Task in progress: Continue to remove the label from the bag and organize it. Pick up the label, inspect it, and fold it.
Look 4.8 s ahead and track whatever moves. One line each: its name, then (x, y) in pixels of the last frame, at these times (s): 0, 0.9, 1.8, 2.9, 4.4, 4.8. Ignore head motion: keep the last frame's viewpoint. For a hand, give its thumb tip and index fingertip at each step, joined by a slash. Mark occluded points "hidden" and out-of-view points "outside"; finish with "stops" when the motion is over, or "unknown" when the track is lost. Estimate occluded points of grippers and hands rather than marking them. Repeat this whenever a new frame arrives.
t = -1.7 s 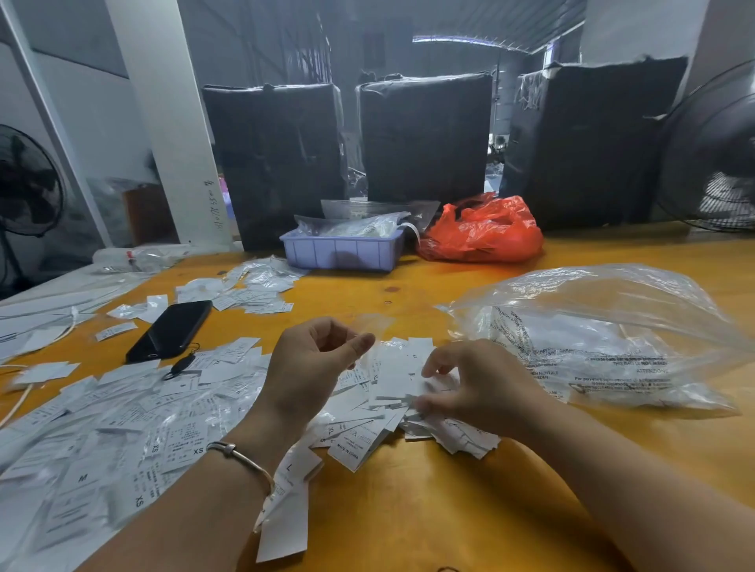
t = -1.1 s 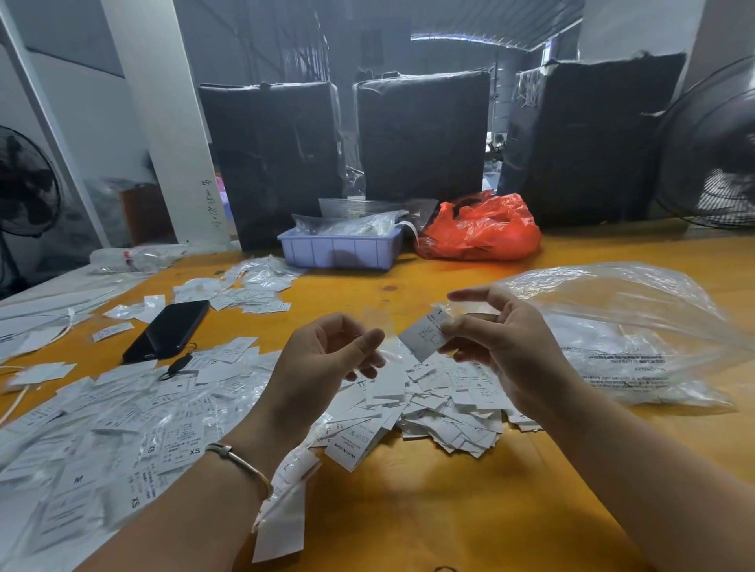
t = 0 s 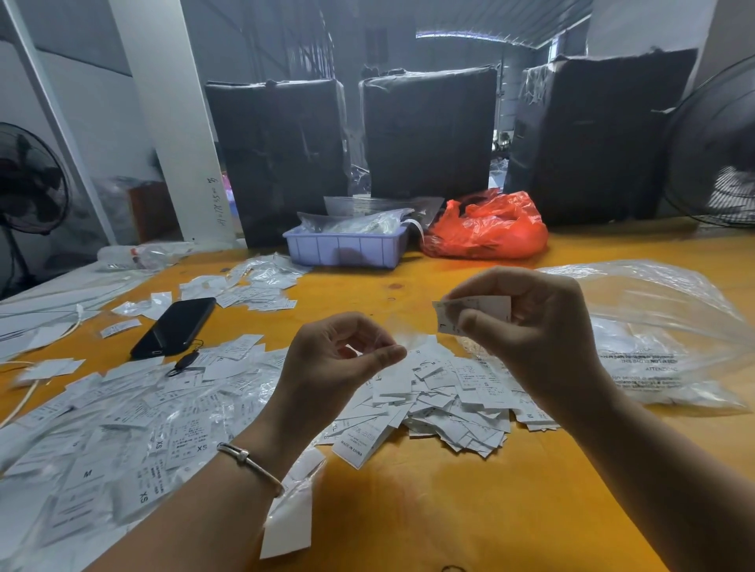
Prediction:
white paper size label: (471, 313) (446, 337) (420, 364) (396, 395) hidden hidden
small clear plastic sleeve: (398, 335) (405, 347) (414, 371) (396, 393) hidden hidden
white paper label marked S: hidden hidden hidden hidden (389, 386) (399, 366)
left hand: (407, 354)/(394, 350) (413, 363)/(406, 359) (414, 377)/(406, 378) (416, 374)/(411, 357) (397, 370)/(397, 376) (380, 347)/(387, 358)
right hand: (443, 310)/(443, 299) (444, 336)/(424, 332) (423, 348)/(418, 338) (413, 358)/(410, 361) (566, 332)/(552, 338) (498, 319)/(495, 311)

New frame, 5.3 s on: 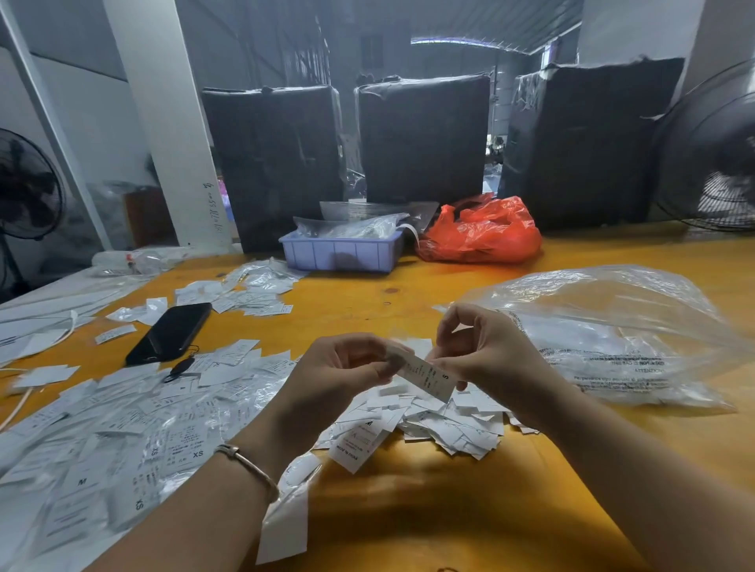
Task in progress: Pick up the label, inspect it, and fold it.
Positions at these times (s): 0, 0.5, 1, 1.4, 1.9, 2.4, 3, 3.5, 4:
white paper label marked S: (423, 374) (417, 377) (450, 333) (447, 315) (438, 316) (441, 308) (438, 311) (443, 302) (423, 323)
small clear plastic sleeve: (427, 357) (407, 363) (383, 343) (383, 362) (393, 358) (397, 361) (406, 355) (405, 356) (403, 366)
left hand: (402, 364)/(407, 366) (391, 366)/(401, 359) (396, 364)/(379, 309) (386, 351)/(394, 344) (394, 357)/(390, 322) (397, 354)/(396, 356) (399, 353)/(395, 348) (396, 352)/(395, 348) (397, 354)/(402, 351)
right hand: (431, 366)/(442, 347) (406, 369)/(412, 364) (445, 332)/(447, 289) (437, 342)/(449, 309) (445, 323)/(442, 315) (443, 317)/(440, 276) (439, 317)/(431, 280) (444, 312)/(451, 242) (420, 346)/(417, 345)

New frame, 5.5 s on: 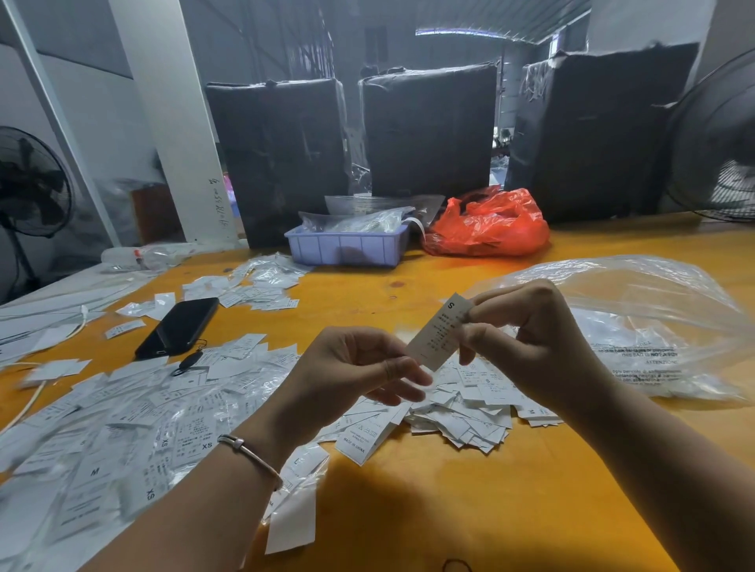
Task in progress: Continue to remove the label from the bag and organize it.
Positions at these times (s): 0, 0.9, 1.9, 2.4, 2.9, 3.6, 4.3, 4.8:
white paper label marked S: (440, 333) (426, 320) (433, 322) (432, 317) (442, 345) (433, 353) (427, 321) (443, 344)
left hand: (413, 361)/(419, 361) (407, 355)/(406, 345) (418, 373)/(416, 372) (420, 379)/(408, 375) (422, 375)/(413, 376) (412, 357)/(414, 353) (424, 375)/(419, 369) (422, 375)/(421, 372)
right hand: (464, 315)/(460, 353) (415, 356)/(415, 342) (432, 324)/(432, 312) (429, 324)/(431, 310) (455, 320)/(415, 283) (422, 351)/(424, 357) (421, 322)/(424, 319) (443, 340)/(435, 342)

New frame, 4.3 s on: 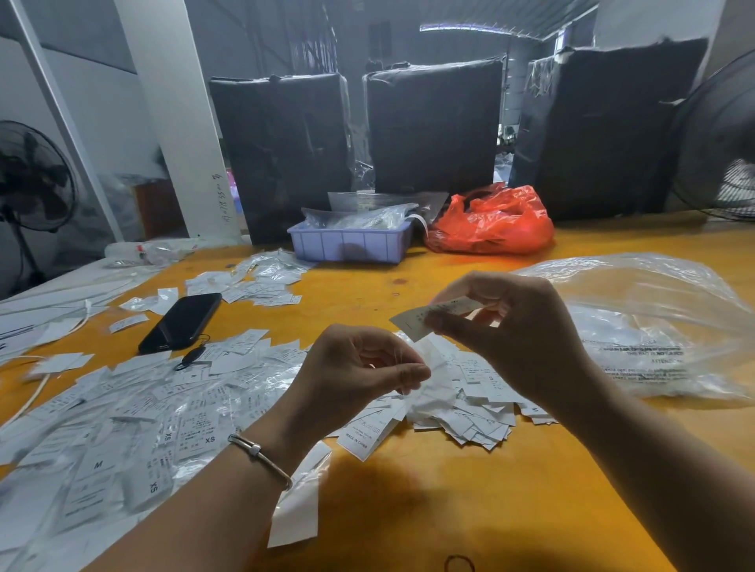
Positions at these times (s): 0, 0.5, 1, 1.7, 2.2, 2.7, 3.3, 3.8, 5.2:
white paper label marked S: (432, 317) (447, 341) (435, 357) (425, 354) (418, 372) (418, 385) (420, 360) (351, 368) hidden
small clear plastic sleeve: (428, 367) (427, 375) (425, 378) (424, 371) (418, 377) (418, 385) (420, 360) (351, 368) hidden
left hand: (428, 371)/(422, 365) (426, 372)/(424, 368) (422, 383)/(424, 373) (418, 379)/(421, 349) (420, 373)/(419, 336) (419, 359)/(419, 333) (415, 355)/(416, 337) (340, 347)/(356, 354) (365, 356)/(381, 354)
right hand: (426, 318)/(429, 315) (448, 336)/(439, 338) (441, 353)/(433, 350) (433, 329)/(426, 316) (431, 343)/(422, 334) (430, 360)/(420, 343) (438, 334)/(446, 333) (480, 329)/(478, 337) (538, 320)/(532, 330)

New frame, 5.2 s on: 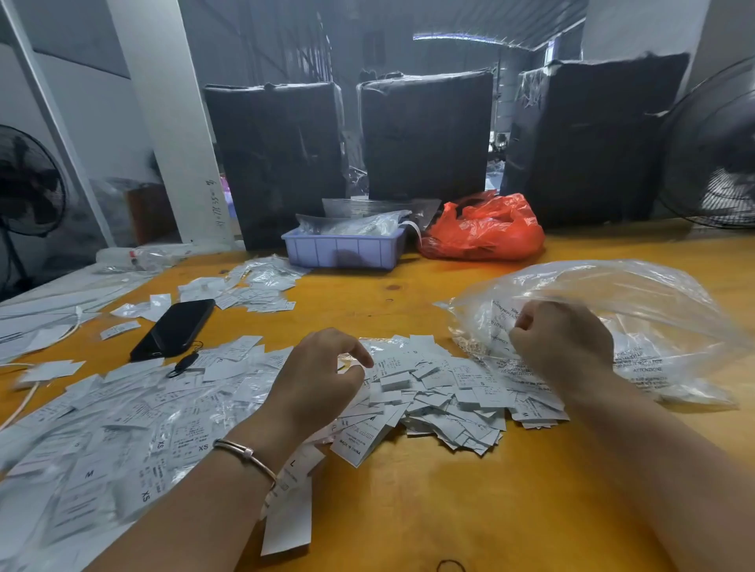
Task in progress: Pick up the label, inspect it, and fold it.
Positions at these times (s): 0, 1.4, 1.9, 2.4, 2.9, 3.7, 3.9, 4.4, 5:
white paper label marked XS: hidden hidden hidden hidden (429, 388) (418, 318) (418, 321) (417, 341) (428, 343)
small clear plastic sleeve: hidden hidden (354, 331) (371, 343) (383, 347) (402, 361) (407, 360) (404, 363) (409, 367)
left hand: (359, 362)/(375, 361) (342, 343)/(354, 339) (361, 345)/(360, 331) (383, 355)/(373, 341) (384, 344)/(385, 349) (410, 376)/(406, 374) (411, 376)/(409, 374) (409, 370)/(402, 378) (410, 367)/(408, 374)
right hand: (528, 326)/(522, 336) (406, 377)/(392, 344) (425, 377)/(418, 373) (418, 386)/(426, 361) (437, 385)/(431, 342) (445, 315)/(444, 297) (442, 315)/(444, 300) (444, 329)/(434, 322) (453, 325)/(445, 324)

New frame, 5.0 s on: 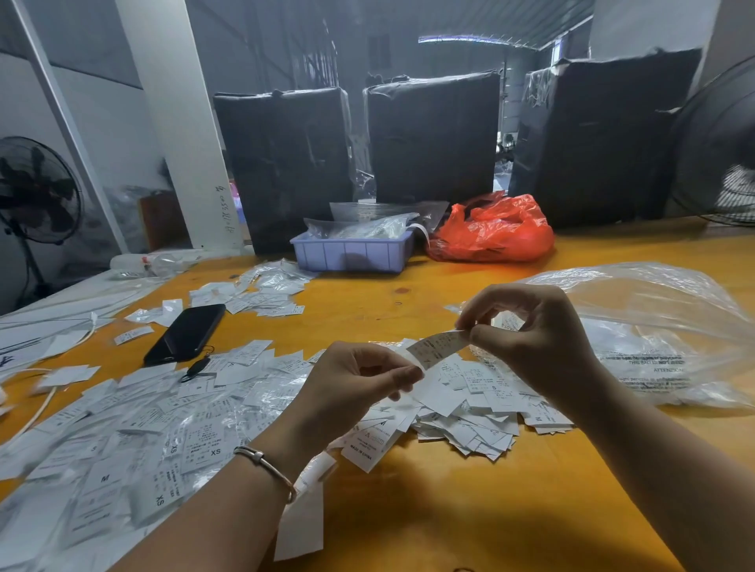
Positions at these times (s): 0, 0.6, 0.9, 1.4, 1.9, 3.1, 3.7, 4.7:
white paper label marked XS: (438, 347) (439, 355) (450, 347) (426, 369) (437, 372) (435, 321) (439, 355) (416, 400)
small clear plastic sleeve: (419, 372) (420, 378) (418, 368) (412, 368) (423, 373) (429, 368) (426, 385) (416, 398)
left hand: (420, 372)/(418, 378) (421, 376)/(419, 380) (417, 373)/(417, 369) (416, 361)/(406, 364) (420, 365)/(422, 368) (423, 369)/(424, 375) (426, 374)/(427, 383) (421, 377)/(418, 389)
right hand: (464, 328)/(455, 328) (462, 335)/(457, 339) (474, 323)/(464, 321) (424, 356)/(420, 357) (427, 357)/(430, 358) (454, 317)/(461, 307) (456, 340)/(457, 334) (415, 370)/(406, 360)

